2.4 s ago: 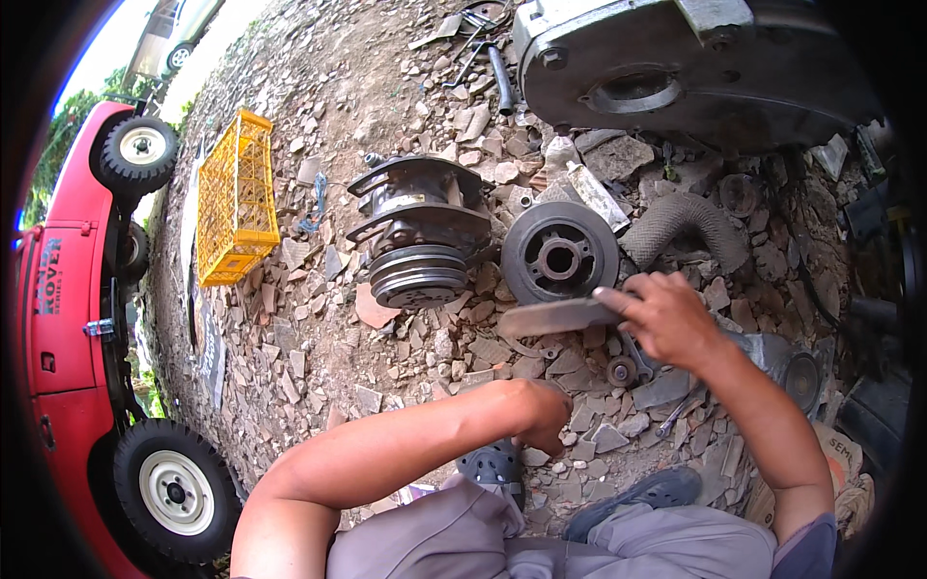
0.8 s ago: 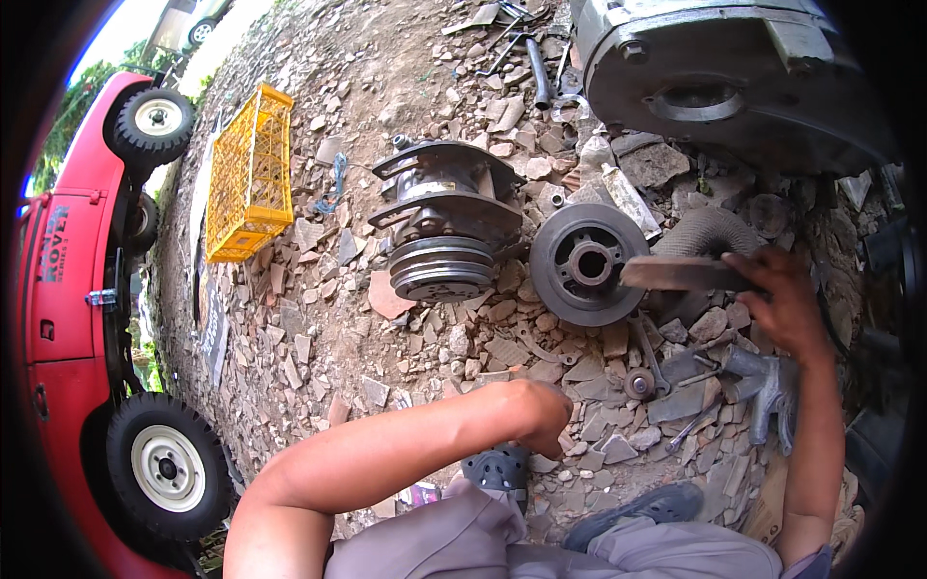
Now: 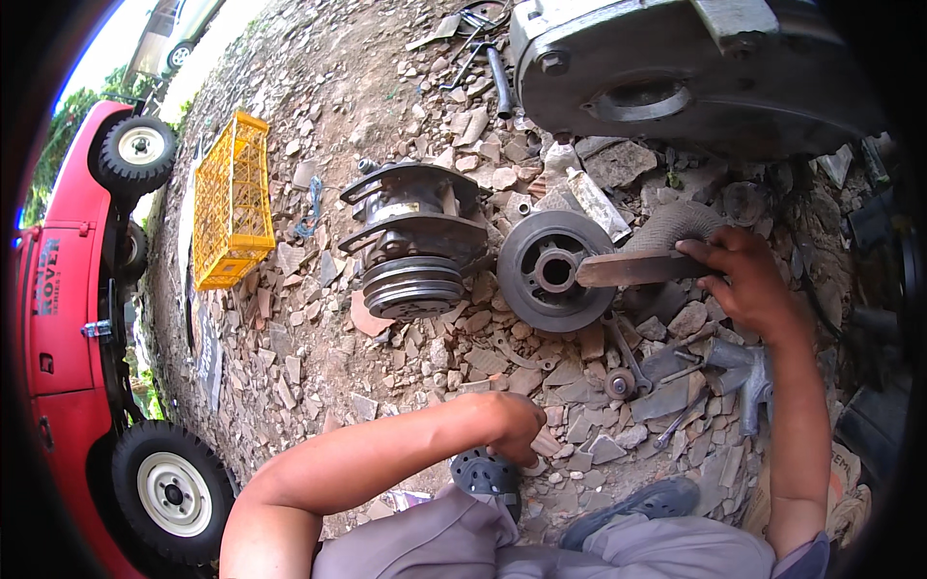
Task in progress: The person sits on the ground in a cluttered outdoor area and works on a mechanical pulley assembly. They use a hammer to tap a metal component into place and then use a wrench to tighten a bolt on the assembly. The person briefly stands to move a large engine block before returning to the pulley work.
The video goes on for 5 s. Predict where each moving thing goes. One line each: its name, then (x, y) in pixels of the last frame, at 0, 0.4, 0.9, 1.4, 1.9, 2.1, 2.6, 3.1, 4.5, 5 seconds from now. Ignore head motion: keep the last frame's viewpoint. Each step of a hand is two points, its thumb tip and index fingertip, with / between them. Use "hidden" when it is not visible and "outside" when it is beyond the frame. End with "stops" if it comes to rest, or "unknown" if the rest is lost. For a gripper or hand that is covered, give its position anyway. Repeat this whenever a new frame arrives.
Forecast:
wooden-handled wire brush: (647, 268) (584, 226) (575, 235) (564, 238) (649, 222) (613, 267) (635, 295) (552, 311) (631, 269) (594, 287)
left hand: (531, 462)/(518, 435) (531, 414)/(514, 393) (518, 399)/(499, 379) (513, 416)/(497, 395) (501, 423)/(485, 403) (513, 418)/(498, 394) (520, 423)/(503, 403) (510, 425)/(499, 397) stops
right hand: (706, 287)/(688, 248) (624, 289)/(624, 236) (608, 303)/(616, 255) (602, 298)/(609, 250) (682, 290)/(683, 237) (650, 326)/(653, 281) (674, 357)/(672, 317) (605, 335)/(601, 297) (676, 265)/(661, 232) (634, 261)/(615, 234)

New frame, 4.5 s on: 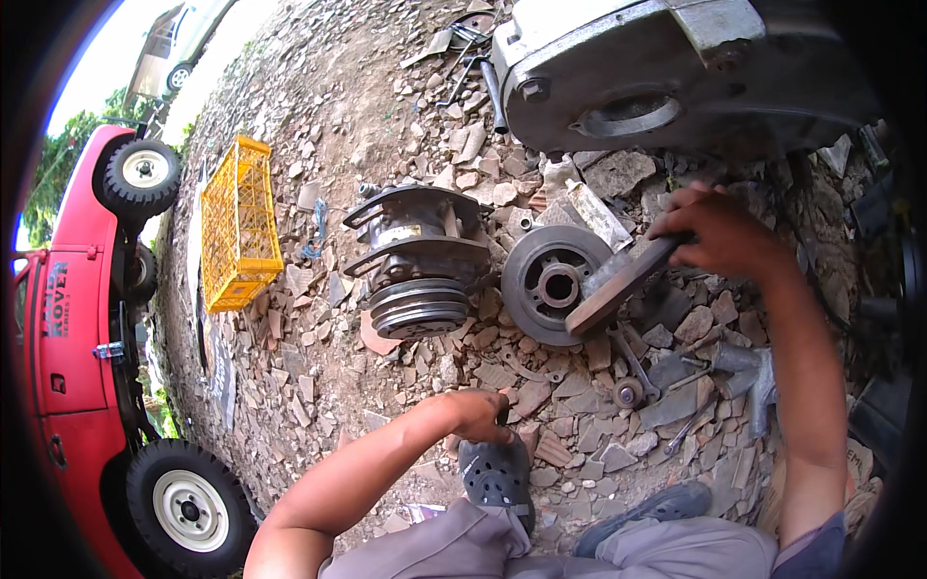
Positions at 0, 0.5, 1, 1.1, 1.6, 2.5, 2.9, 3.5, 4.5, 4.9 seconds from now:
wooden-handled wire brush: (626, 281) (589, 301) (560, 338) (605, 291) (650, 322) (720, 288) stops
steel open-ended wrench: (634, 363) (634, 363) (634, 363) (634, 363) (634, 363) (613, 353) (641, 338) (619, 267) (597, 262) (597, 281)
left hand: (513, 441)/(502, 414) (515, 438)/(503, 412) (514, 437)/(503, 409) (515, 438)/(503, 410) (527, 382)/(505, 355) (545, 307)/(523, 292) (546, 313)/(521, 297) (540, 312)/(515, 299) stops
right hand: (670, 272)/(654, 240) (629, 272)/(608, 247) (610, 299)/(595, 273) (654, 272)/(643, 242) (705, 302)/(691, 276) (634, 358)/(652, 349) (664, 347)/(677, 339) (614, 256)/(622, 263) (610, 245)/(619, 256) (612, 254)/(616, 262)

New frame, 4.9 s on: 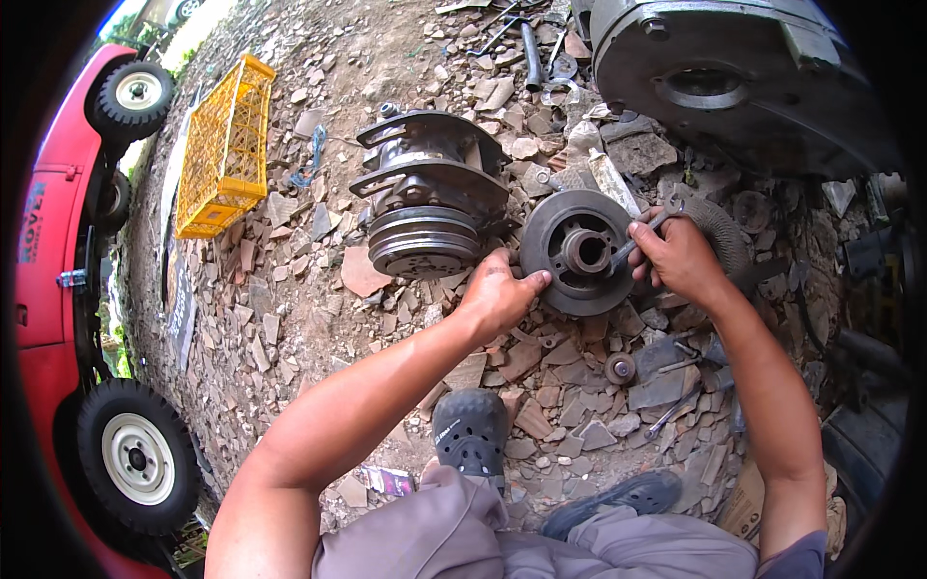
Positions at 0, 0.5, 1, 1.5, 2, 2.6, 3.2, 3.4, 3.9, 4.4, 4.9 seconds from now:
steel open-ended wrench: (642, 236) (651, 248) (633, 291) (609, 282) (601, 276) (627, 289) (639, 322) (641, 346) (691, 578) outside outside
left hand: (543, 274)/(518, 260) (535, 275)/(516, 261) (519, 318)/(510, 303) (523, 321)/(506, 301) (525, 318)/(506, 296) (544, 317)/(537, 299) (521, 378)/(503, 362) (513, 402)/(493, 381) (254, 467)/(259, 447) (290, 299)/(320, 278) unknown
right hand: (634, 225)/(634, 235) (639, 238)/(636, 248) (631, 283)/(631, 287) (633, 296)/(639, 287) (620, 300)/(617, 286) (653, 306)/(648, 289) (637, 349)/(640, 341) (636, 371)/(634, 362) outside/(662, 572) outside outside

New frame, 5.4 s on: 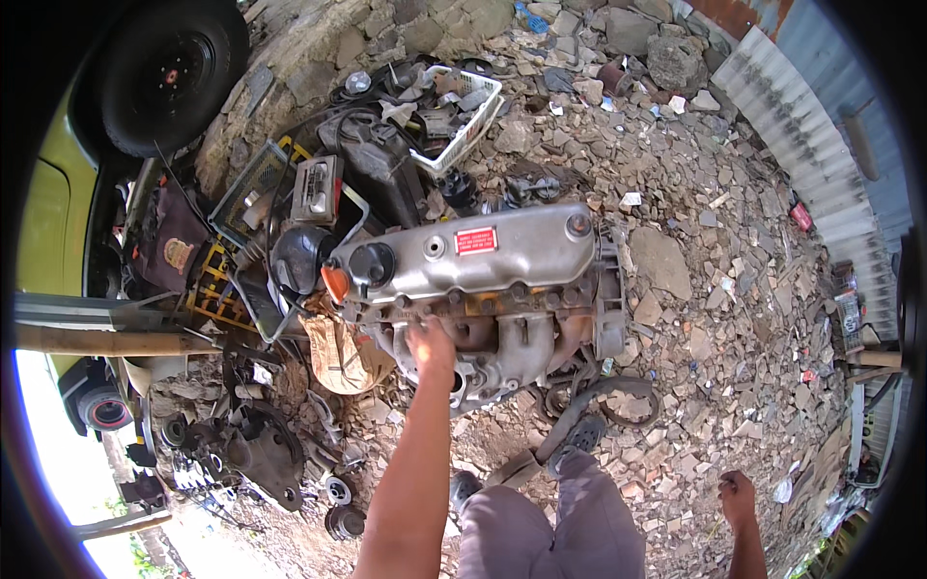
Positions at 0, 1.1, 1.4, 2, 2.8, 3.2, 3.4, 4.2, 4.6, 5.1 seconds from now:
steel open-ended wrench: (729, 483) (724, 300) (726, 220) (738, 214) (612, 132) (518, 176) (506, 208) (520, 184) (538, 169) (529, 126)
left hand: (430, 315)/(411, 317) (458, 381)/(447, 385) (440, 396)/(436, 397) (439, 403)/(442, 403) (502, 307)/(486, 338) (516, 260)/(499, 337) (551, 302)/(532, 385) (580, 446)/(574, 462) (524, 336)/(516, 379) (511, 264)/(487, 318)
right hand: (723, 483)/(720, 478) (716, 301)/(710, 296) (734, 218)/(729, 218) (743, 212)/(740, 214) (614, 128)/(610, 132) (521, 175)/(521, 177) (507, 200)/(508, 203) (531, 189)/(530, 187) (534, 173)/(540, 176) (525, 128)/(529, 131)

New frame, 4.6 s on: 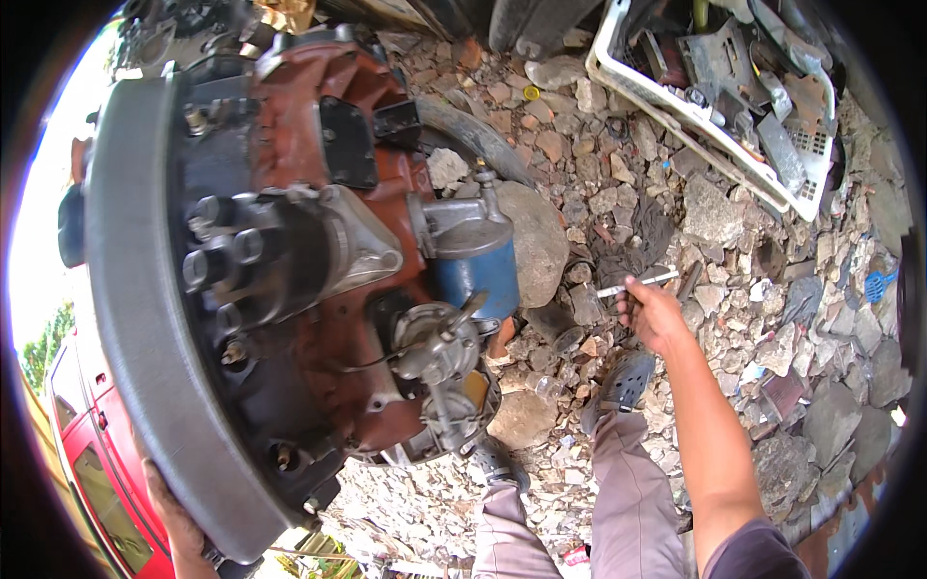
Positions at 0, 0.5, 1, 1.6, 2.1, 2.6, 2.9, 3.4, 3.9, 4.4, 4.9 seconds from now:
steel open-ended wrench: (637, 284) (669, 384) (636, 568) (220, 555) (230, 575) (230, 562) (178, 523) (165, 510) (129, 527) (155, 466) (152, 444)
left hand: (137, 462)/(148, 424) (203, 417)/(170, 373) (303, 516)/(301, 499) (432, 578)/(432, 570) (429, 573)/(428, 564) outside/(412, 572) outside/(423, 576) outside/(458, 578) outside/(417, 576) outside/(396, 573) (351, 560)/(358, 554)
right hand: (629, 278)/(626, 287) (663, 380)/(660, 374) (648, 576)/(636, 545) (228, 575)/(226, 544) outside/(228, 557) (196, 544)/(227, 531) (160, 517)/(186, 507) (154, 501)/(174, 490) (125, 506)/(132, 473) (133, 473)/(162, 460) (102, 437)/(158, 435)

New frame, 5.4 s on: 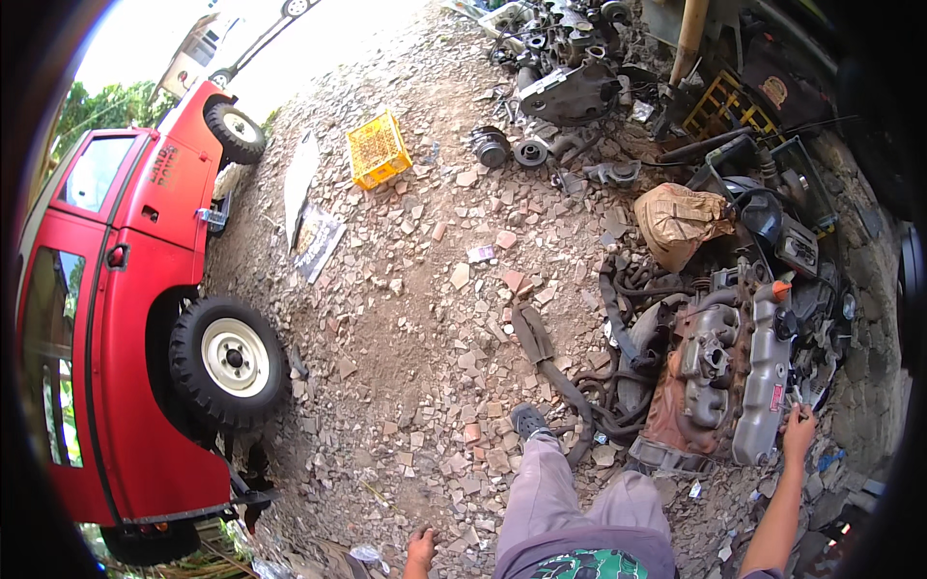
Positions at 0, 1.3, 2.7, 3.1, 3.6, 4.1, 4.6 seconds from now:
steel open-ended wrench: (798, 410) hidden hidden hidden hidden hidden (712, 143)
left hand: (431, 531)/(432, 527) (476, 375)/(479, 375) (452, 249)/(457, 258) (461, 220)/(464, 233) (447, 181)/(450, 201) (408, 202)/(425, 223) (472, 139)/(463, 142)
right hand: (797, 404)/(794, 407) (673, 362)/(668, 363) (619, 241)/(617, 254) (625, 244)/(623, 257) (628, 271)/(625, 286) (651, 295)/(646, 314) (710, 141)/(711, 148)

